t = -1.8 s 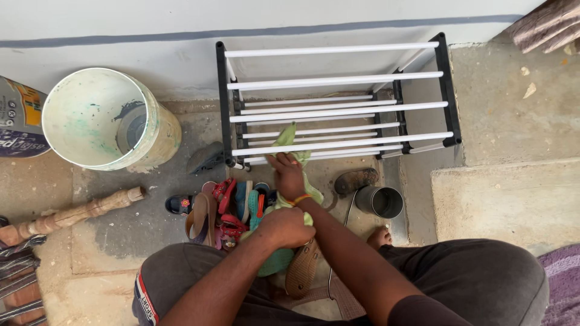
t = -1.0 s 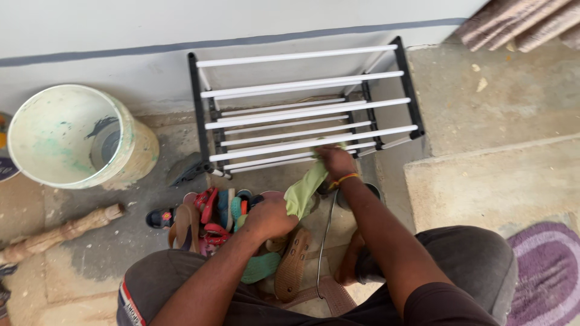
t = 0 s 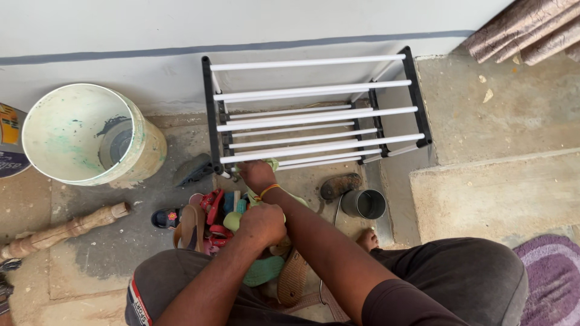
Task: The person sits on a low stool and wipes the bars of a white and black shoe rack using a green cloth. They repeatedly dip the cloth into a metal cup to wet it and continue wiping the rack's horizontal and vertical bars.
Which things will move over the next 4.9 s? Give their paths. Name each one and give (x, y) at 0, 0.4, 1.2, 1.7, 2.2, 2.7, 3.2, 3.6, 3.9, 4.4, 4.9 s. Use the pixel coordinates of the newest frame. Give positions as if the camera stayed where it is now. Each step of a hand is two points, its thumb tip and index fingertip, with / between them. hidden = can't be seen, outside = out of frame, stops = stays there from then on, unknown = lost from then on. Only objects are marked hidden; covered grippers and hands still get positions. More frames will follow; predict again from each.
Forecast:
green cloth: (254, 201) (296, 197) (296, 199) (254, 177) (252, 187) (307, 178) (291, 190) (257, 192) (296, 184) (340, 158) (320, 173)
left hand: (279, 226)/(272, 220) (285, 227)/(277, 221) (295, 220)/(285, 213) (276, 220)/(272, 216) (271, 221)/(267, 217) (289, 208)/(278, 203) (284, 219)/(280, 213) (272, 226)/(270, 220) (290, 233)/(271, 218) (323, 207)/(319, 191) (303, 212)/(301, 200)
right hand: (241, 173)/(239, 167) (301, 164)/(297, 158) (295, 165)/(296, 156) (262, 140)/(263, 131) (242, 154)/(233, 140) (332, 137)/(327, 132) (287, 146)/(286, 142) (251, 153)/(245, 145) (311, 145)/(306, 139) (376, 115)/(376, 109) (336, 117)/(334, 113)

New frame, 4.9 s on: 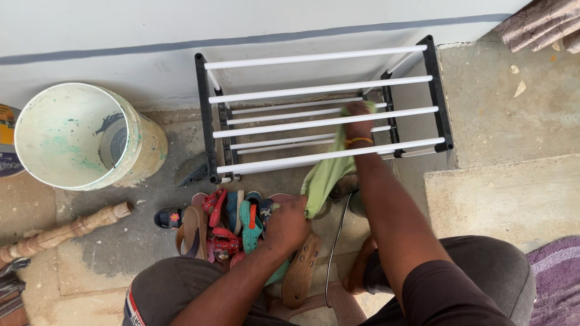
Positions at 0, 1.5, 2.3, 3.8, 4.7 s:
green cloth: (328, 172) (356, 139) (271, 172) (299, 171) (330, 152)
left hand: (308, 218)/(306, 205) (324, 207)/(320, 194) (290, 212)/(286, 200) (302, 220)/(301, 206) (301, 211)/(301, 197)
right hand: (348, 108)/(346, 103) (389, 82)/(390, 70) (245, 111)/(237, 94) (279, 105)/(279, 86) (355, 98)/(353, 81)

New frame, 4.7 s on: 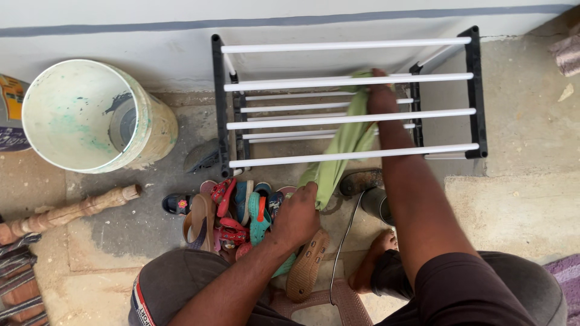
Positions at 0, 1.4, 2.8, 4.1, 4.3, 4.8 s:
green cloth: (344, 147) (288, 167) (343, 174) (281, 177) (284, 176) (292, 172)
left hand: (310, 209)/(312, 195) (303, 223)/(301, 204) (317, 228)/(321, 211) (307, 236)/(306, 221) stops
right hand: (375, 89)/(374, 71) (280, 98)/(270, 83) (368, 106)/(364, 104) (257, 117)/(262, 115) (264, 111)/(262, 109) (296, 111)/(293, 108)

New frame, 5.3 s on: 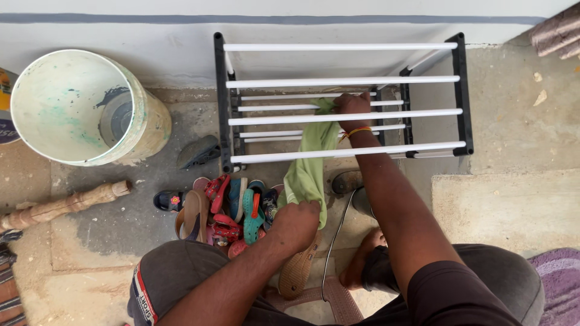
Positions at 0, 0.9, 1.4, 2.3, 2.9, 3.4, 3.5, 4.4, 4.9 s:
green cloth: (310, 167) (331, 173) (272, 182) (355, 160) (354, 176) (335, 184) (326, 186) (279, 188) (317, 182)
left hand: (308, 226)/(309, 212) (309, 229)/(316, 214) (295, 244)/(297, 236) (320, 219)/(324, 206) (332, 230)/(333, 214) (325, 238)/(328, 225) (324, 239)/(327, 226) (301, 249)/(306, 238) (306, 243)/(313, 231)
right hand: (335, 109)/(335, 106) (343, 110)/(342, 109) (255, 116)/(256, 115) (403, 107)/(399, 103) (393, 127)/(397, 121) (344, 135)/(342, 126) (329, 133)/(325, 126) (255, 134)/(254, 128) (353, 133)/(351, 125)

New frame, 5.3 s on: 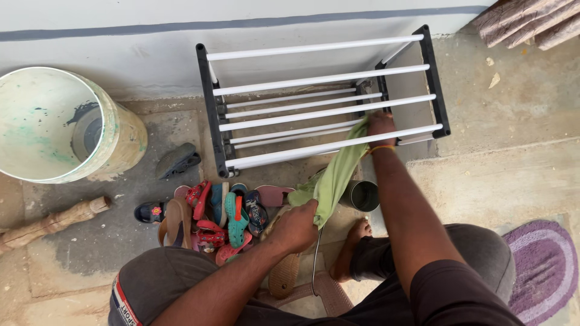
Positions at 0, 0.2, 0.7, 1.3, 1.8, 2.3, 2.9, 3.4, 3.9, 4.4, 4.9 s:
green cloth: (339, 172) (330, 179) (266, 196) (283, 216) (286, 199) (336, 187) (288, 189) (251, 199) (305, 187) (317, 183) (321, 192)
left hand: (312, 225)/(313, 211) (311, 228)/(312, 217) (286, 250)/(291, 244) (317, 290)/(330, 281) (289, 255)/(300, 233) (304, 232)/(307, 218) (290, 231)/(288, 218) (278, 246)/(275, 237) (281, 237)/(285, 226) (315, 203)/(310, 188) (315, 231)/(308, 220)
right hand: (371, 121)/(367, 120) (352, 125)/(348, 122) (242, 143)/(237, 137) (253, 161)/(247, 152) (292, 155)/(285, 149) (378, 136)/(376, 135) (294, 154)/(290, 150) (239, 159)/(235, 156) (337, 150)/(334, 147) (345, 155)/(338, 149) (362, 150)/(359, 141)

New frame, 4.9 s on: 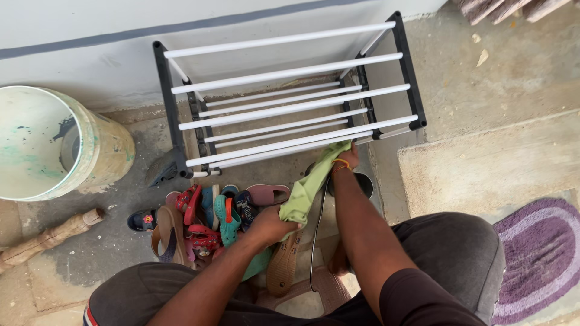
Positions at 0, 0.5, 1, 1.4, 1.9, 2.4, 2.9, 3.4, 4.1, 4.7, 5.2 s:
green cloth: (310, 186) (311, 186) (297, 205) (274, 214) (252, 216) (289, 203) (263, 199) (246, 199) (292, 187) (295, 196) (250, 200)
left hand: (300, 228)/(294, 217) (305, 221)/(298, 209) (299, 237)/(290, 221) (276, 256)/(277, 247) (264, 262)/(266, 251) (285, 242)/(275, 232) (271, 241)/(269, 231) (256, 235)/(252, 224) (290, 213)/(276, 196) (297, 225)/(290, 209) (269, 235)/(264, 225)
right hand: (354, 139)/(351, 130) (338, 137)/(344, 136) (307, 151)/(307, 150) (266, 161)/(270, 160) (235, 169)/(239, 169) (314, 149)/(317, 149) (252, 146)/(250, 141) (230, 149)/(228, 145) (324, 136)/(327, 130) (295, 143)/(297, 141) (235, 149)/(230, 138)

